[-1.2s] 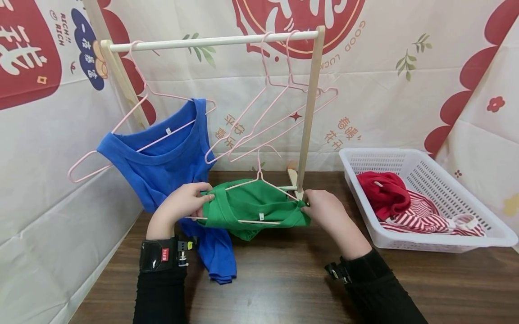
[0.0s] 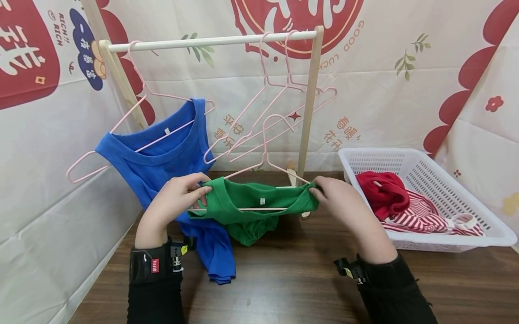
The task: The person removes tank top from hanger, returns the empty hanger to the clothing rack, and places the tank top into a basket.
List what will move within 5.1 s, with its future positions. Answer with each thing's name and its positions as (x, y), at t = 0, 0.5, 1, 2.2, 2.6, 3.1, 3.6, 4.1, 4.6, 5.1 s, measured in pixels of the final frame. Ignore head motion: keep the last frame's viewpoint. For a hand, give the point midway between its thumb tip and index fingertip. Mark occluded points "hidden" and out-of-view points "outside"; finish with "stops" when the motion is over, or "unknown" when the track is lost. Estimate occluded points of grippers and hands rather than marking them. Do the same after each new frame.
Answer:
green tank top: (253, 212) (261, 215) (265, 217) (266, 212) (268, 209) (270, 208) (270, 213) (273, 218) (272, 221) (272, 224)
pink wire hanger: (265, 185) (287, 182) (309, 187) (321, 177) (324, 175) (327, 173) (322, 175) (318, 177) (306, 183) (291, 181)
left hand: (220, 189) (237, 189) (255, 193) (220, 180) (216, 179) (214, 181) (229, 183) (237, 189) (245, 193) (224, 188)
right hand: (319, 191) (325, 181) (319, 177) (338, 164) (344, 161) (348, 159) (339, 162) (336, 163) (323, 170) (321, 174)

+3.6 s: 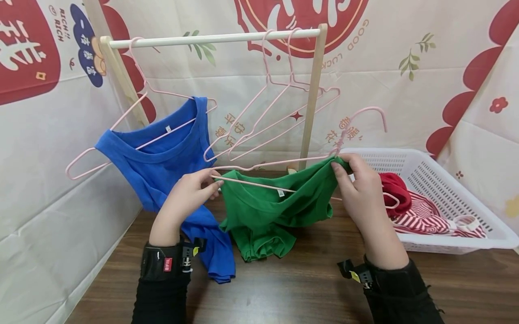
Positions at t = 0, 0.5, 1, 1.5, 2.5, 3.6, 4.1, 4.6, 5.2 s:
green tank top: (272, 213) (275, 218) (274, 221) (273, 224) (277, 222) (280, 221) (282, 229) stops
pink wire hanger: (324, 176) (321, 177) (308, 183) (294, 182) (263, 164) (249, 158) (241, 142) (262, 148) (264, 138)
left hand: (230, 183) (239, 189) (247, 192) (226, 188) (195, 180) (176, 178) (176, 172) (196, 174) (198, 170)
right hand: (342, 162) (339, 163) (326, 170) (324, 174) (335, 171) (348, 168) (337, 174) (335, 171) (330, 181)

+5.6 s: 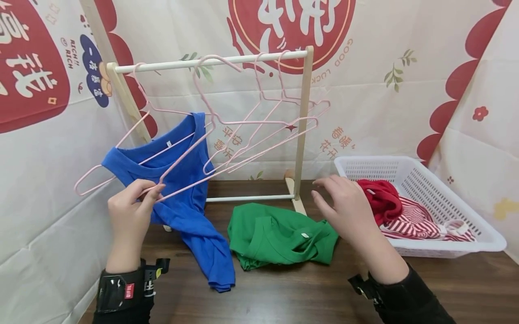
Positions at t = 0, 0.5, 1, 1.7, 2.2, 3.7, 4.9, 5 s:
pink wire hanger: (230, 142) (196, 140) (162, 137) (191, 133) (207, 120) (246, 124) stops
left hand: (169, 185) (143, 190) (125, 194) (159, 183) (181, 166) (214, 152) (210, 154) (216, 160)
right hand: (323, 189) (322, 193) (311, 199) (305, 195) (305, 194) (298, 192) (297, 196) (296, 199)

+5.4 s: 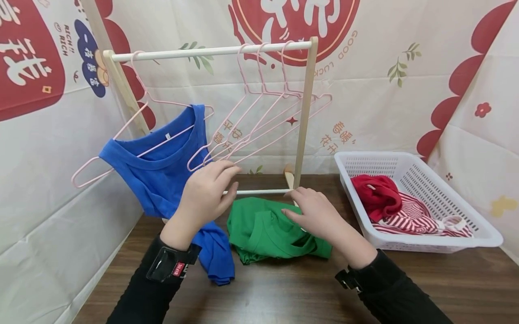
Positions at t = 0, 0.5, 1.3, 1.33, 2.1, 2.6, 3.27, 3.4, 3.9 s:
green tank top: (276, 230) (276, 230) (277, 230) (277, 230) (277, 238) (283, 244) (292, 230) (293, 227) (301, 211)
left hand: (247, 175) (260, 199) (262, 209) (262, 209) (264, 210) (264, 210) (265, 209) (265, 208) (262, 198)
right hand: (292, 205) (282, 220) (273, 234) (274, 234) (281, 237) (293, 235) (302, 212) (304, 207) (317, 187)

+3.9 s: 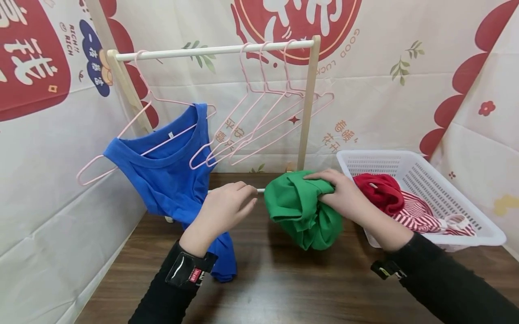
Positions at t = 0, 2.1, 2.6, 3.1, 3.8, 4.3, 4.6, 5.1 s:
green tank top: (303, 209) (418, 187) hidden hidden (434, 199) stops
left hand: (264, 196) (293, 195) (291, 196) (290, 196) (281, 194) (262, 187) (239, 178) (178, 160)
right hand: (319, 185) (445, 162) unknown

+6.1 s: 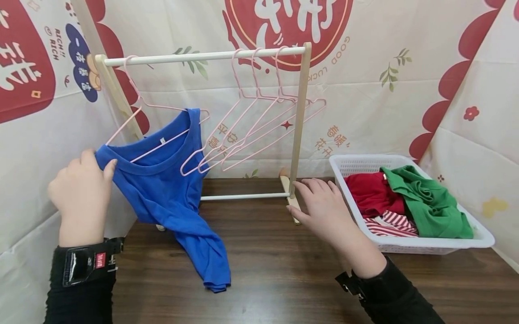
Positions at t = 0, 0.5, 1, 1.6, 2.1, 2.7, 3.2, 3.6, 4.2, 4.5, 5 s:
blue tank top: (166, 183) (175, 183) (182, 182) (192, 181) (196, 189) (201, 196) (204, 200) (207, 203) (212, 210) (216, 214) (226, 216)
pink wire hanger: (144, 131) (153, 129) (162, 125) (177, 123) (181, 135) (188, 147) (200, 158) (206, 166) (225, 178) (231, 182) (243, 188)
left hand: (111, 161) (125, 165) (134, 155) (147, 162) (154, 177) (162, 182) (173, 186) (176, 191) (190, 197) (196, 200) (204, 203)
right hand: (299, 196) (298, 196) (291, 187) (291, 184) (300, 188) (307, 188) stops

